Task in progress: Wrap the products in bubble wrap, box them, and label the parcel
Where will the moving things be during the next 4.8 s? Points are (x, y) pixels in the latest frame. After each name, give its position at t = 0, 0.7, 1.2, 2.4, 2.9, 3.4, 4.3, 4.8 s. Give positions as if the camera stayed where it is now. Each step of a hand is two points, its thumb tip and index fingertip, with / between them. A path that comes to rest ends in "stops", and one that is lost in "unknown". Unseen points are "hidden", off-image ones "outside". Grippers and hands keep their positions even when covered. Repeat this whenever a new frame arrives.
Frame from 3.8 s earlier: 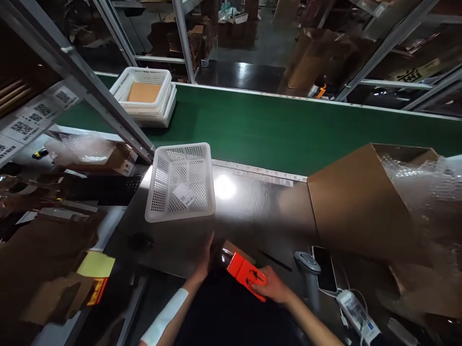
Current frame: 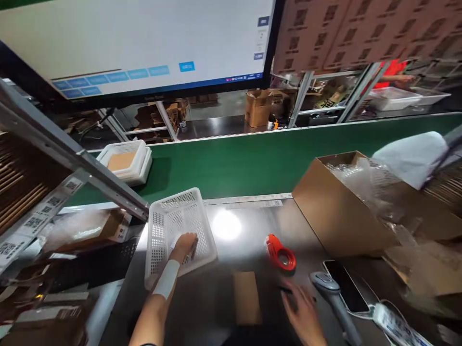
white shipping label: hidden (193, 231) (264, 304) outside (262, 310) (249, 303) (245, 301) (244, 302)
right hand: (283, 293)/(280, 283) (281, 309)/(276, 302) (261, 272)/(263, 280) (294, 341)/(293, 337) (275, 286)/(274, 283) (251, 275)/(254, 279) (249, 274)/(249, 273) (233, 291)/(226, 277)

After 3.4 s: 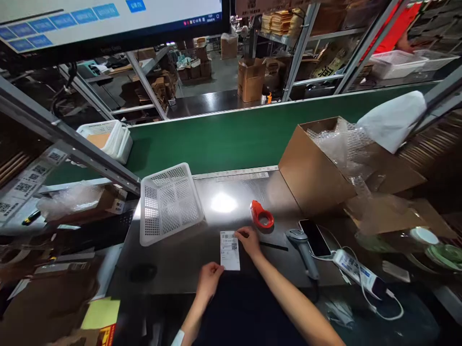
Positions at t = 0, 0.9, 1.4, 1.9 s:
right hand: (233, 230)/(237, 234) (233, 231)/(234, 231) (219, 244)/(214, 234) (220, 253)/(221, 234)

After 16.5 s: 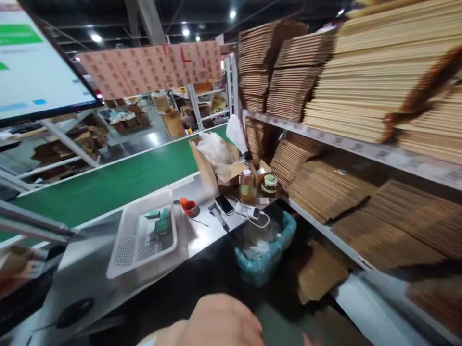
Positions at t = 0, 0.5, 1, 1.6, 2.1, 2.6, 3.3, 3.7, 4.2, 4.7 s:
gray barcode scanner: (217, 214) (217, 214) (217, 214) (216, 212) (173, 227) (168, 240) (163, 222) (164, 228) (176, 233) (160, 219)
white shipping label: (152, 238) (152, 238) (152, 238) (152, 238) (157, 234) (152, 233) (145, 232) (145, 232) (145, 232) hidden
large green product pack: (161, 227) (161, 227) (161, 227) (161, 227) (161, 227) (161, 227) (142, 219) (155, 226) (158, 231) (158, 231)

